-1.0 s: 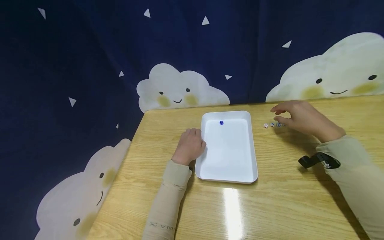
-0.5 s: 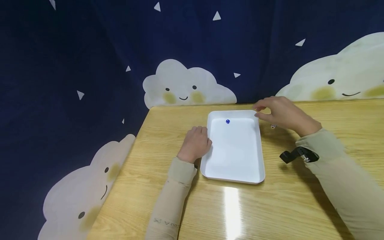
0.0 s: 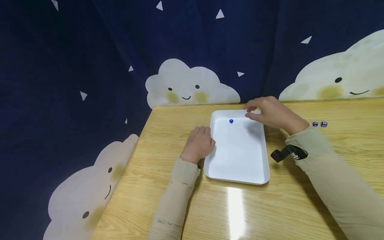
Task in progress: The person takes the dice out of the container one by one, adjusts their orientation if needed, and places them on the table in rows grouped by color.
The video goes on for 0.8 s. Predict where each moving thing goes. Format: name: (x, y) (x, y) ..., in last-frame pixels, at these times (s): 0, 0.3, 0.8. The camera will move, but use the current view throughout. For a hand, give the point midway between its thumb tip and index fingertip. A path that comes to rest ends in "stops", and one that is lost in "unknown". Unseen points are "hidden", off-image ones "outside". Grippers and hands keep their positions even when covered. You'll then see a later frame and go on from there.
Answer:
right hand: (246, 113) (238, 112) (234, 116)

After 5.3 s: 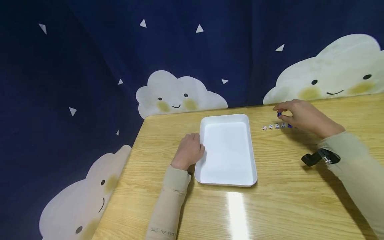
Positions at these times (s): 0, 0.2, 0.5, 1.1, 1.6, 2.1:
blue die with white pips: (280, 115) (287, 116) (294, 118) (306, 119) (311, 121) (313, 122)
right hand: (278, 114) (285, 115) (291, 116) (305, 118) (310, 118) (312, 119)

